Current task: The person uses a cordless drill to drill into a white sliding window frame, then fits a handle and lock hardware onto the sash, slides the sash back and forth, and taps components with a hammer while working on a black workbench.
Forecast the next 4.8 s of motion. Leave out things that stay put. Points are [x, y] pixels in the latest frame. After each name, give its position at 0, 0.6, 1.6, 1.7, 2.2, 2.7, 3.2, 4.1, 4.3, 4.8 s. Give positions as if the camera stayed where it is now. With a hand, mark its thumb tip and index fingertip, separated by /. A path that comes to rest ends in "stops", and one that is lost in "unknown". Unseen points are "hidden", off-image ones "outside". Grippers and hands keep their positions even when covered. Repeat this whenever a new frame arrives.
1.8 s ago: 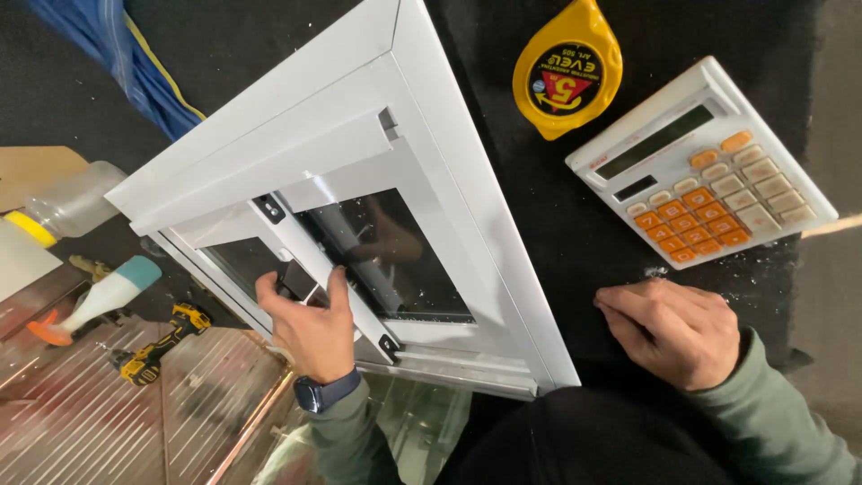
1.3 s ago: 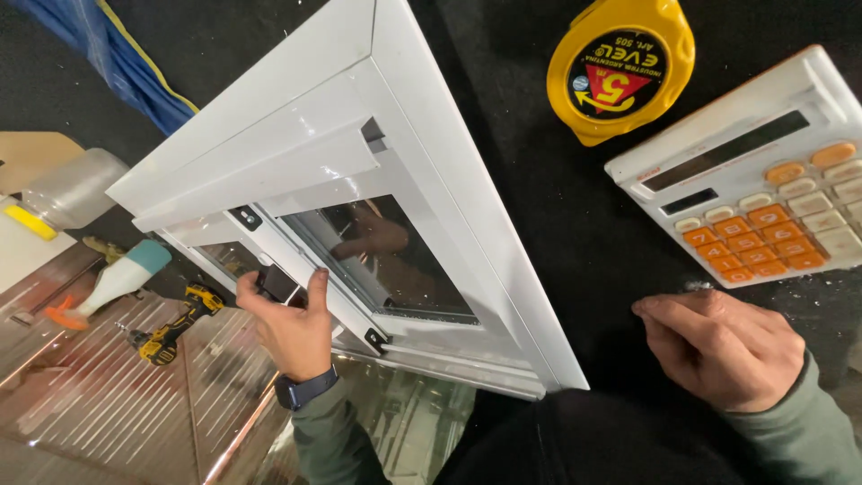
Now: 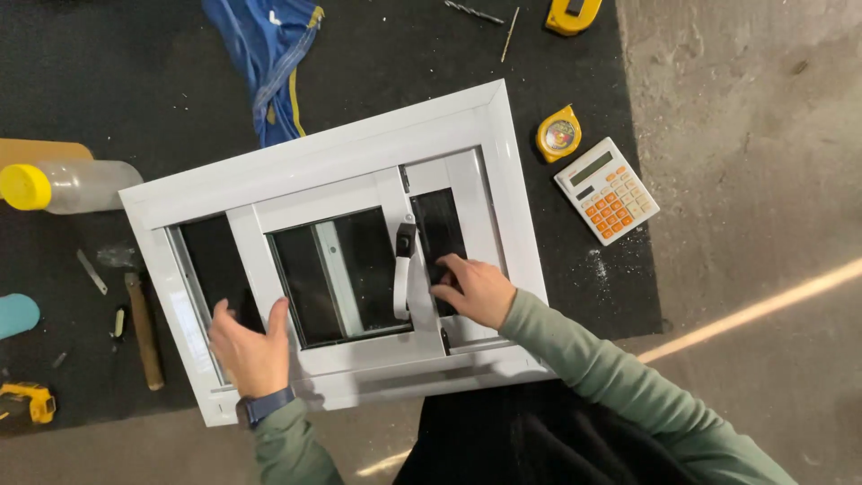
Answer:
white sliding window sash with glass pane: [337, 276] [356, 262] [366, 268] [361, 266] [366, 251] [380, 277] [350, 288] [166, 416] [171, 411] [84, 472]
white window handle with dark base: [403, 263] [408, 257] [428, 59] [409, 73] stops
left hand: [291, 301]/[240, 298] [290, 312]/[274, 301] [294, 318]/[277, 306] [288, 321]/[271, 308] [292, 329]/[293, 319] [284, 360]/[296, 334] [306, 370]/[322, 347] [191, 425]/[208, 416] [188, 422]/[199, 415] outside
right hand: [435, 290]/[440, 263] [395, 258]/[423, 214] [442, 44]/[453, 12] [444, 103]/[451, 78] [411, 307]/[433, 283] [436, 321]/[445, 299] [333, 476]/[362, 335] outside outside outside

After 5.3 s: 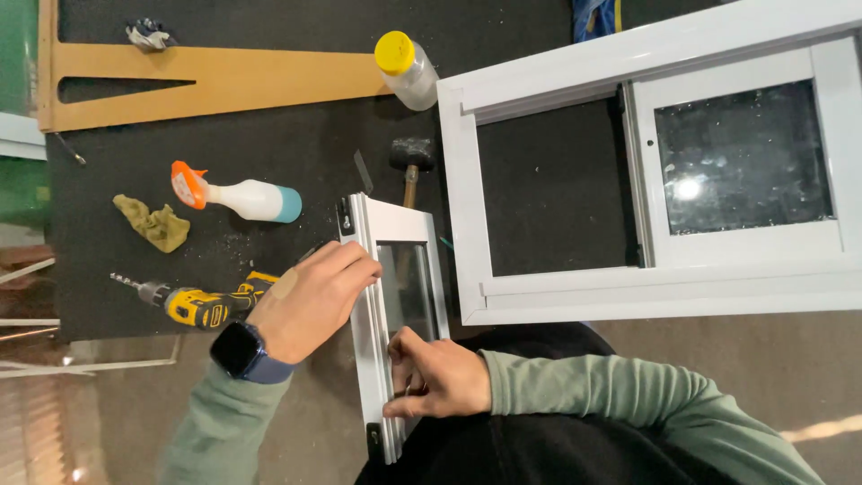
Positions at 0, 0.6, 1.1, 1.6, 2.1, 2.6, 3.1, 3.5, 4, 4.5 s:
short gray weatherstrip piece: [373, 256] [365, 238] [367, 217] [373, 191] [379, 196] [335, 152] [319, 234] [328, 231] [326, 211] [346, 211]
loose utility knife blade: [364, 171] [364, 171] [364, 171] [364, 171] [364, 171] [364, 171] [364, 171] [370, 179] [363, 172] [356, 194]
left hand: [368, 286]/[370, 277] [365, 269]/[364, 259] [368, 263]/[366, 254] [361, 242]/[359, 224] [352, 215]/[354, 195] [333, 161]/[335, 149] [320, 239]/[328, 231] [329, 238]/[336, 231] [327, 214]/[325, 212] [349, 210]/[346, 211]
right hand: [392, 416]/[397, 362] [427, 258]/[433, 245] [374, 218]/[368, 180] [370, 161]/[359, 147] [381, 172]/[379, 167] [375, 132]/[380, 127] [380, 189]/[383, 184] [380, 195]/[384, 176] [379, 174]/[375, 168] [372, 196]/[366, 190]

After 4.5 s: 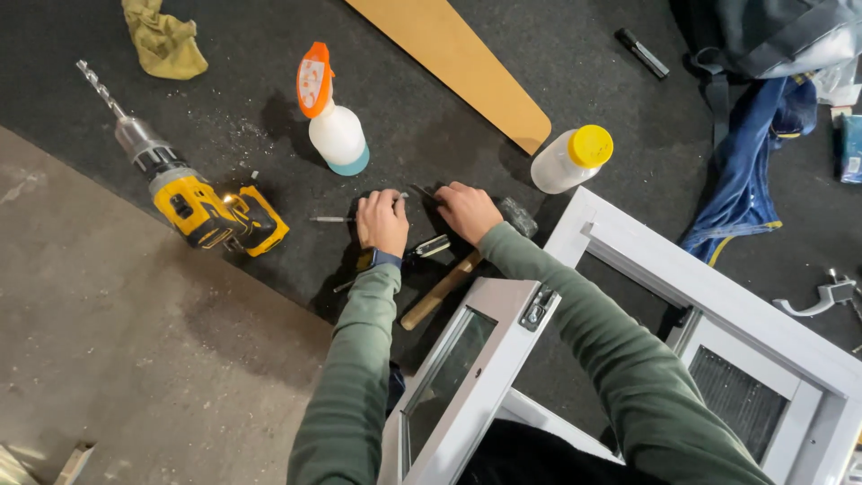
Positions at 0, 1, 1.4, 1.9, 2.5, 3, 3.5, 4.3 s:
white sliding window sash with glass pane: [451, 381] [451, 381] [451, 381] [451, 381] [451, 381] [453, 361] stops
short gray weatherstrip piece: [399, 197] [399, 196] [399, 196] [379, 181] [482, 191] [543, 251] [540, 253] [531, 255]
loose utility knife blade: [424, 193] [412, 198] [411, 201] [423, 191] [435, 186] [445, 181] stops
left hand: [402, 198]/[398, 196] [400, 195]/[399, 199] [401, 195]/[398, 199] [379, 180]/[378, 180] [482, 201]/[477, 179] [540, 300]/[555, 242] [537, 303]/[564, 257] [531, 300]/[550, 252]
right hand: [439, 208]/[437, 197] [425, 214]/[416, 200] [426, 216]/[417, 203] [433, 208]/[427, 193] [512, 201]/[504, 191] [576, 258]/[564, 249] [573, 258]/[559, 250] [559, 266]/[548, 257]

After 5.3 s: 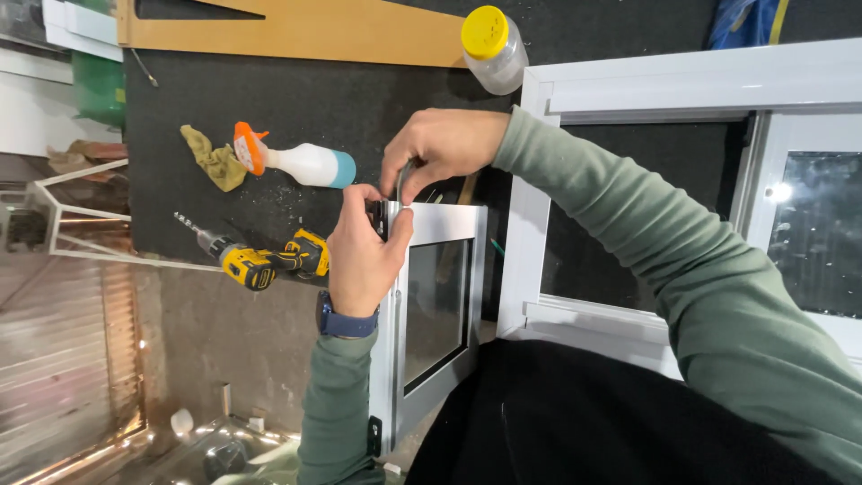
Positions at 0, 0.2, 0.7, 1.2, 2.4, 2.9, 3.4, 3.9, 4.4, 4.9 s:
white sliding window sash with glass pane: [428, 313] [430, 313] [426, 310] [425, 315] [429, 310] [433, 301] [451, 294] [458, 279] [446, 293] [453, 301]
short gray weatherstrip piece: [401, 182] [402, 190] [400, 221] [406, 250] [406, 250] hidden hidden hidden hidden hidden
left hand: [409, 210]/[377, 199] [408, 231]/[377, 196] [412, 280]/[380, 199] [401, 342]/[384, 287] [407, 344]/[388, 298] [416, 337]/[393, 283] [427, 413]/[385, 387] [415, 396]/[379, 394] [407, 408]/[373, 399] [400, 422]/[372, 413]
right hand: [411, 202]/[392, 191] [413, 188]/[397, 178] [412, 212]/[403, 204] [427, 267]/[423, 254] [417, 303]/[413, 298] [415, 349]/[399, 329] [415, 383]/[385, 349] [427, 374]/[402, 336] [436, 340]/[392, 330] [432, 358]/[408, 329]

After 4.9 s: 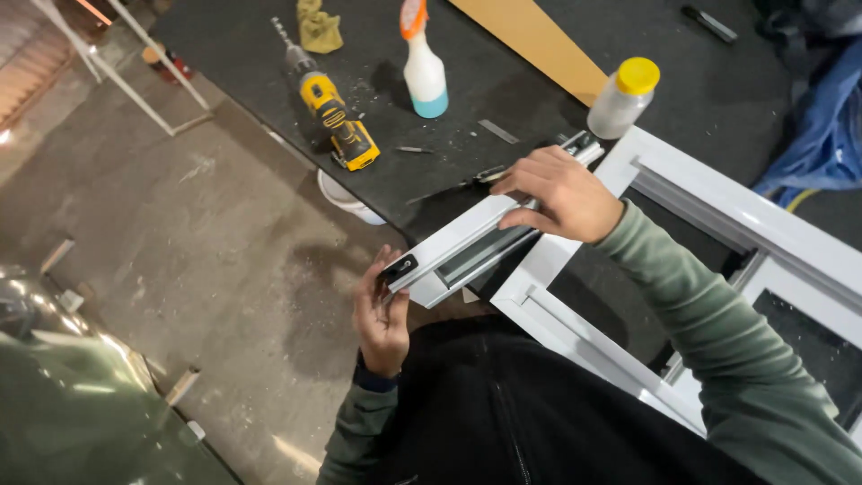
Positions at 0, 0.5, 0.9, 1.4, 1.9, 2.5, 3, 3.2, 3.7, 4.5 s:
white sliding window sash with glass pane: [485, 236] [486, 234] [498, 228] [503, 220] [507, 217] [508, 269] [502, 275] stops
long gray weatherstrip piece: [387, 296] [352, 318] [337, 329] [379, 309] [384, 296] [426, 224] [469, 161] [440, 162] [461, 171] [477, 180]
loose utility knife blade: [498, 131] [498, 131] [498, 131] [498, 131] [498, 131] [498, 131] [498, 131] [486, 132] [481, 134] [510, 148]
rubber mallet with wooden handle: [551, 152] [551, 152] [551, 152] [551, 152] [551, 152] [551, 152] [551, 152] [551, 152] [551, 152] [499, 154]
screwdriver with black and pale striped handle: [474, 181] [474, 181] [474, 181] [474, 181] [474, 181] [474, 181] [474, 181] [474, 181] [465, 171] [449, 165]
left hand: [400, 289]/[382, 266] [310, 345]/[306, 349] [303, 351]/[281, 345] [363, 320]/[368, 305] [375, 305]/[375, 299] [417, 229]/[425, 221] [468, 165]/[468, 166] [442, 162]/[436, 163] [461, 175]/[457, 164] [485, 185]/[476, 178]
right hand: [503, 231]/[498, 197] [492, 235]/[497, 193] [439, 284]/[429, 235] [402, 297]/[403, 255] [412, 298]/[398, 254] [488, 283]/[461, 250] [550, 113]/[537, 114] [499, 144]/[505, 136] [494, 145]/[498, 131] [520, 166]/[526, 162]

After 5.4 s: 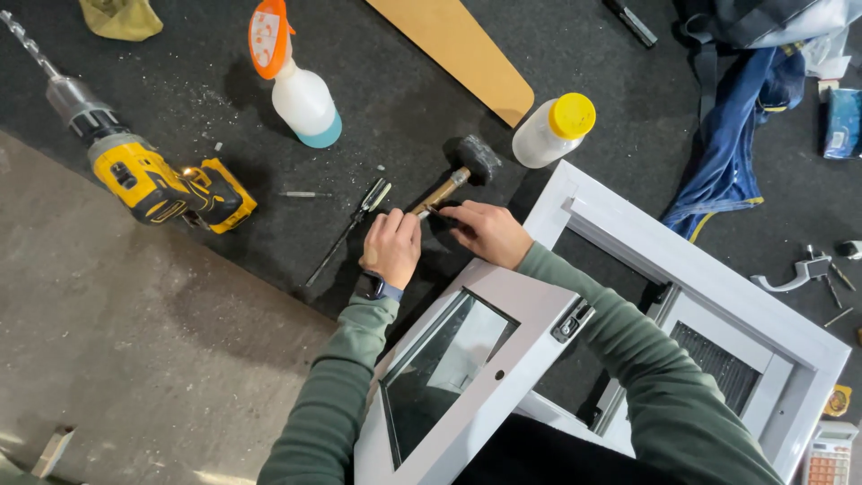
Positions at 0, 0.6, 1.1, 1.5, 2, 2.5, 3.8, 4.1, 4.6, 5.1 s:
white sliding window sash with glass pane: [444, 370] [444, 370] [444, 370] [444, 370] [444, 370] [444, 370] [444, 370] [444, 313] [439, 299] [437, 304]
long gray weatherstrip piece: [419, 216] [420, 212] [421, 208] [421, 199] [426, 200] [419, 196] [298, 385] [311, 474] outside outside
loose utility knife blade: [436, 212] [438, 212] [436, 208] [430, 201] [434, 202] [424, 194] [430, 158] stops
left hand: [416, 221]/[414, 226] [416, 231]/[422, 210] [423, 216]/[421, 218] [425, 209]/[419, 220] [427, 207]/[422, 215] [425, 205]/[421, 210] [298, 389]/[303, 379] [306, 476]/[300, 470] outside/[328, 480] [335, 481]/[335, 469]
right hand: [456, 234]/[441, 211] [459, 233]/[442, 213] [455, 228]/[438, 209] [450, 225]/[432, 205] [451, 222]/[432, 202] [441, 212]/[423, 198] [474, 471]/[425, 421] [392, 457]/[355, 407] [393, 448]/[370, 408] [393, 457]/[373, 412]

